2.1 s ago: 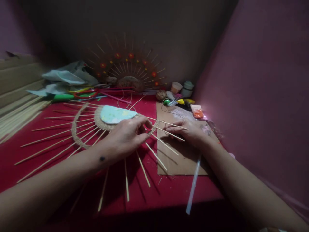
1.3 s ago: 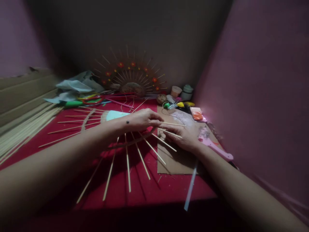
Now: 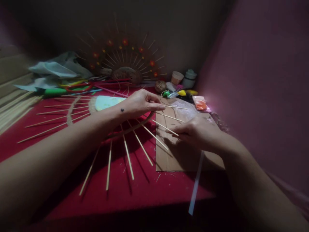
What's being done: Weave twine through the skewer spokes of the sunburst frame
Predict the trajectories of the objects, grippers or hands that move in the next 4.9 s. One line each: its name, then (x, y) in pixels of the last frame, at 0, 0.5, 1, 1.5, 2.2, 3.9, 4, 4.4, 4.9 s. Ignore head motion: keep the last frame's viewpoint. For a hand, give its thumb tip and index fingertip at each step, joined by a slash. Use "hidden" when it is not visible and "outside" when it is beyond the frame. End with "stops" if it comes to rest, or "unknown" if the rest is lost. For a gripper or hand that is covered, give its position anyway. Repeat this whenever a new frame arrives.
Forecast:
jute twine strand: (164, 119) (168, 128) (176, 117) (174, 113) (167, 114) (141, 93) (145, 103) (145, 111) (143, 115)
skewer sunburst frame with pale center: (110, 109) (111, 111) (115, 114) (115, 115) (115, 116) (109, 115) (107, 115) (103, 113) (105, 115)
left hand: (165, 108)/(160, 112) (163, 110)/(161, 112) (160, 117)/(161, 119) unknown
right hand: (175, 134)/(171, 138) (175, 150)/(164, 150) (182, 110)/(184, 114) (170, 103)/(177, 108) (184, 99)/(185, 100) (155, 82)/(149, 77) (160, 88)/(153, 85) (162, 120)/(165, 125) (158, 121)/(157, 125)

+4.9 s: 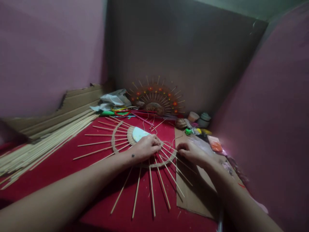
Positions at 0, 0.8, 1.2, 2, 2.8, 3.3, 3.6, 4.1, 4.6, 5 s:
jute twine strand: (168, 144) (165, 150) (164, 148) (163, 153) (157, 152) (143, 138) (147, 131) (160, 156) (157, 138) (163, 149)
skewer sunburst frame with pale center: (141, 138) (145, 137) (146, 137) (149, 141) (148, 141) (147, 140) (147, 141) (146, 140) (145, 139) (147, 139)
left hand: (162, 146)/(157, 154) (157, 155)/(153, 159) (160, 151)/(161, 153) (153, 153)/(153, 156) (151, 153)/(147, 156) (124, 121)/(127, 118) (134, 127)/(135, 122) (157, 165)/(154, 167) (155, 162)/(153, 162) (158, 162)/(159, 162)
right hand: (180, 152)/(178, 156) (174, 150)/(178, 153) (174, 149)/(178, 152) (172, 159)/(172, 161) (171, 159)/(170, 161) (167, 164)/(167, 166) (167, 164)/(166, 166) (167, 165)/(167, 166) (154, 111)/(154, 98) (170, 143)/(162, 142)

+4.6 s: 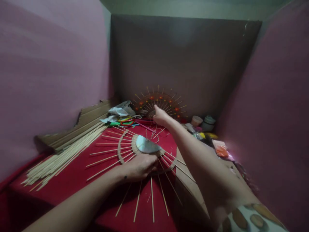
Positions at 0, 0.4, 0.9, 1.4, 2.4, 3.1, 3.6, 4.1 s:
jute twine strand: (157, 145) (162, 157) (155, 152) (157, 155) (155, 153) (155, 155) (156, 161) (160, 163)
light green packet: hidden hidden hidden (167, 135) (167, 135) (165, 135) (195, 120) (197, 131)
dark green packet: hidden hidden hidden (173, 129) (172, 125) (209, 133) stops
left hand: (156, 169)/(154, 169) (157, 168)/(159, 169) (155, 163)/(157, 165) (151, 161)/(153, 163) (149, 165)/(148, 170) stops
right hand: (154, 120)/(154, 107) (169, 150)/(161, 149) (146, 153)/(140, 149) (165, 154)/(159, 154) (174, 128)/(174, 125) (171, 134)/(171, 132) (195, 125)/(197, 121) (172, 159)/(170, 160)

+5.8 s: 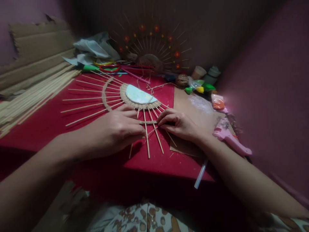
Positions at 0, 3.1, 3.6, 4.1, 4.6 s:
jute twine strand: (151, 131) (128, 123) (128, 135) (129, 147) (130, 155)
right hand: (161, 126)/(158, 129) (141, 124)/(136, 127) (139, 124)/(131, 128) (135, 129)/(135, 135) (134, 124)/(136, 133)

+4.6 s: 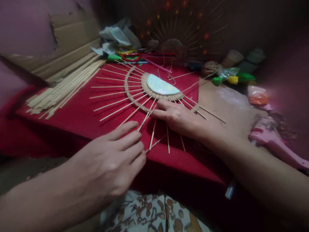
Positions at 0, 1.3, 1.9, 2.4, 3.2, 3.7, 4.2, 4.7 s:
jute twine strand: (153, 146) (135, 97) (126, 110) (117, 126) (111, 102) (126, 97) (118, 99) (113, 97)
skewer sunburst frame with pale center: (161, 89) (157, 86) stops
left hand: (142, 159)/(145, 162) (116, 98)/(118, 108) (116, 109)/(120, 113) (95, 129)/(107, 132) (88, 120)/(96, 126) (114, 93)/(113, 98) (105, 92)/(107, 97) (104, 93)/(107, 97)
right hand: (156, 115)/(157, 124) (167, 104)/(165, 102) (137, 109)/(134, 112) (140, 108)/(137, 112) (142, 108)/(137, 112) (140, 112)/(136, 110) (136, 107)/(133, 106) (125, 101)/(126, 104)

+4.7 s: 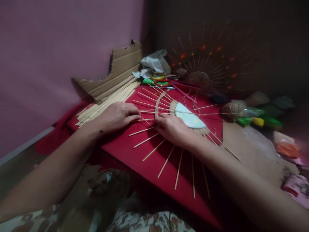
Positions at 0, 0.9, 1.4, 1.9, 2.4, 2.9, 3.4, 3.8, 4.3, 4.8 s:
jute twine strand: (146, 121) (138, 138) (148, 119) (152, 111) (150, 110) (149, 110) (147, 108) (141, 114) (138, 115) (152, 102)
left hand: (141, 118)/(140, 119) (124, 134)/(124, 140) (140, 114)/(137, 116) (147, 107)/(145, 108) (145, 103)/(144, 105) (145, 103)/(144, 105) (143, 104)/(143, 105) (134, 107)/(131, 109) (126, 108)/(124, 112) (148, 95)/(149, 99)
right hand: (156, 126)/(155, 128) (159, 125)/(156, 126) (159, 124)/(156, 124) (160, 126)/(156, 125) (159, 126)/(153, 123) (158, 118)/(153, 119) (152, 111)/(151, 113) (154, 112)/(151, 113) (155, 113)/(152, 113) (159, 109)/(154, 111)

